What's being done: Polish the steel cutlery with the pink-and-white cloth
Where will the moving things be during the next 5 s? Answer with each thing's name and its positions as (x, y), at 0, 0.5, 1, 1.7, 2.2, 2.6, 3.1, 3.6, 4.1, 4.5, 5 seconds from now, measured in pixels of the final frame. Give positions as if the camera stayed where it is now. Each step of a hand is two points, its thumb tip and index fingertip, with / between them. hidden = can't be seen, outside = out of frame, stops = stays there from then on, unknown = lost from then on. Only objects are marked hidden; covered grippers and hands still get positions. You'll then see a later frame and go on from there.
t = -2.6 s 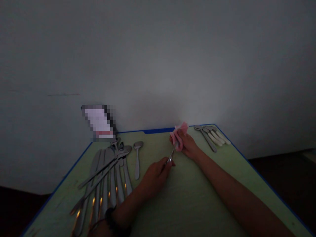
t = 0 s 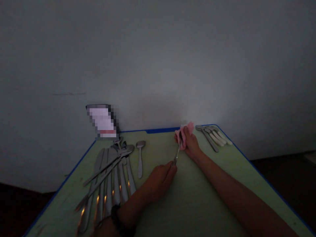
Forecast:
pink-and-white cloth: (184, 135) (173, 144) (180, 136) (180, 135) (179, 135) (170, 141) (177, 138) (166, 141) (170, 140) (170, 140) (174, 136)
round-bowled steel spoon: (177, 154) (172, 151) (176, 154) (170, 146) (172, 147) (169, 145) (173, 142) (167, 140) (171, 148) (170, 148) (171, 153)
left hand: (177, 167)/(175, 179) (173, 162)/(170, 178) (174, 169)/(168, 184) (166, 150)/(168, 147) (169, 153)/(171, 150) (169, 153)/(168, 150) (168, 153)/(168, 146) (169, 154)/(169, 159) (172, 160)/(169, 171) (174, 160)/(173, 171) (171, 159)/(172, 172)
right hand: (185, 127)/(179, 133) (174, 136)/(168, 145) (185, 127)/(180, 132) (180, 133)/(179, 132) (181, 130)/(177, 132) (172, 137)/(166, 142) (180, 131)/(177, 134) (168, 145)/(167, 148) (172, 136)/(169, 142) (173, 136)/(169, 142) (172, 140)/(173, 138)

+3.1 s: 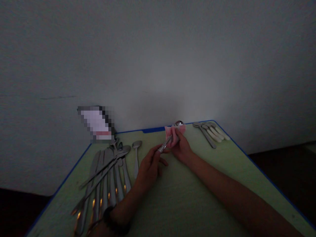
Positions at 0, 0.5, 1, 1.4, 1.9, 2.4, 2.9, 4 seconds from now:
pink-and-white cloth: (173, 136) (162, 140) (167, 138) (166, 139) (171, 135) (171, 136) (171, 136) hidden
round-bowled steel spoon: (168, 141) (161, 139) (166, 147) (165, 147) (167, 152) (166, 153) (166, 153) (157, 143)
left hand: (162, 152)/(164, 145) (164, 153)/(165, 158) (167, 159)/(165, 170) (169, 159)/(168, 170) (167, 159)/(168, 171) (165, 158)/(170, 162) (164, 158)/(169, 164) (156, 149)/(160, 157)
right hand: (175, 129)/(173, 132) (162, 144)/(162, 147) (166, 135)/(165, 141) (168, 134)/(164, 141) (168, 138)/(169, 136) (168, 135)/(166, 137) (168, 140)/(165, 135) unknown

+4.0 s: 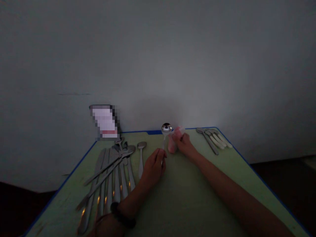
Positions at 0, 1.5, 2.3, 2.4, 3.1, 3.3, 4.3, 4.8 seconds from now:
pink-and-white cloth: hidden (199, 151) (197, 158) stops
round-bowled steel spoon: (164, 144) (214, 133) (214, 132) (216, 132) (215, 135) (214, 138) (211, 136) (211, 129)
left hand: (163, 150)/(166, 158) (186, 164)/(191, 149) (186, 157)/(189, 159) stops

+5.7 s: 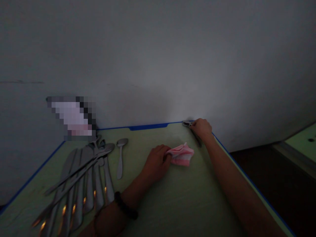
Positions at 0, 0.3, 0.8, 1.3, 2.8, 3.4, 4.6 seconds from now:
pink-and-white cloth: (181, 155) (181, 155) (181, 155) (181, 155) (166, 128) (164, 132) (162, 133)
short steel spoon: (120, 157) (120, 157) (120, 157) (120, 157) (133, 149) (122, 153) (120, 154)
long-handled steel spoon: (78, 176) (78, 176) (78, 176) (78, 176) (78, 176) (78, 176) (83, 162)
left hand: (170, 155)/(173, 156) (170, 155)/(172, 156) (170, 156)/(172, 155) (169, 155)/(172, 155) (134, 159)/(134, 160) (125, 155)/(121, 153) (89, 166)/(90, 168)
right hand: (191, 127)/(194, 126) (190, 128)/(194, 127) (191, 129)/(193, 127) (190, 126)/(192, 124) (166, 130)/(167, 134) (164, 133)/(166, 135) (162, 134)/(165, 137)

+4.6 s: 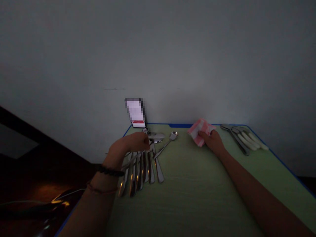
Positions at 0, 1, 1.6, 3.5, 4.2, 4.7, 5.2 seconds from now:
pink-and-white cloth: (200, 132) (208, 127) (197, 138) (199, 132) (206, 126) (201, 128) (202, 131)
long-handled steel spoon: (139, 145) (180, 152) (179, 146) (190, 149) (193, 148) (192, 143) (193, 150)
left hand: (146, 148)/(146, 149) (189, 147)/(192, 145) (185, 143)/(186, 141) (194, 152)/(196, 155) (195, 155)/(197, 154) (192, 152)/(194, 149) (195, 158)/(197, 156)
right hand: (200, 132)/(203, 136) (209, 126)/(208, 128) (201, 130)/(199, 132) (201, 133)/(198, 127) (210, 123)/(205, 124) (210, 123)/(202, 122) (202, 129)/(200, 130)

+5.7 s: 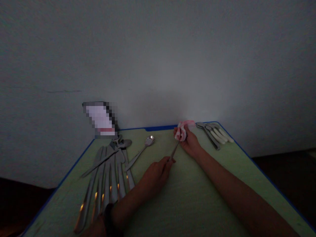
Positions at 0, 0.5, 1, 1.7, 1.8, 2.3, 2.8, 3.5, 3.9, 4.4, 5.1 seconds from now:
pink-and-white cloth: (183, 130) (182, 131) (180, 129) (185, 131) (185, 133) (183, 133) (181, 134) (183, 129) (182, 131) (177, 134) (185, 131)
left hand: (172, 161)/(176, 162) (171, 162)/(175, 162) (168, 158)/(173, 158) (169, 159)/(175, 159) (170, 160)/(175, 159) (169, 160)/(174, 159) (170, 160)/(174, 158) (170, 160)/(170, 152) (174, 172)/(179, 160) (171, 162)/(175, 159) (171, 167)/(174, 161)
right hand: (185, 124)/(180, 126) (181, 130)/(180, 124) (182, 128)/(181, 124) (187, 122)/(184, 126) (186, 123)/(183, 127) (182, 126)/(180, 125) (178, 130)/(177, 127) (189, 122)/(185, 123) (185, 123)/(181, 126) (179, 128)/(174, 131) (186, 124)/(181, 128)

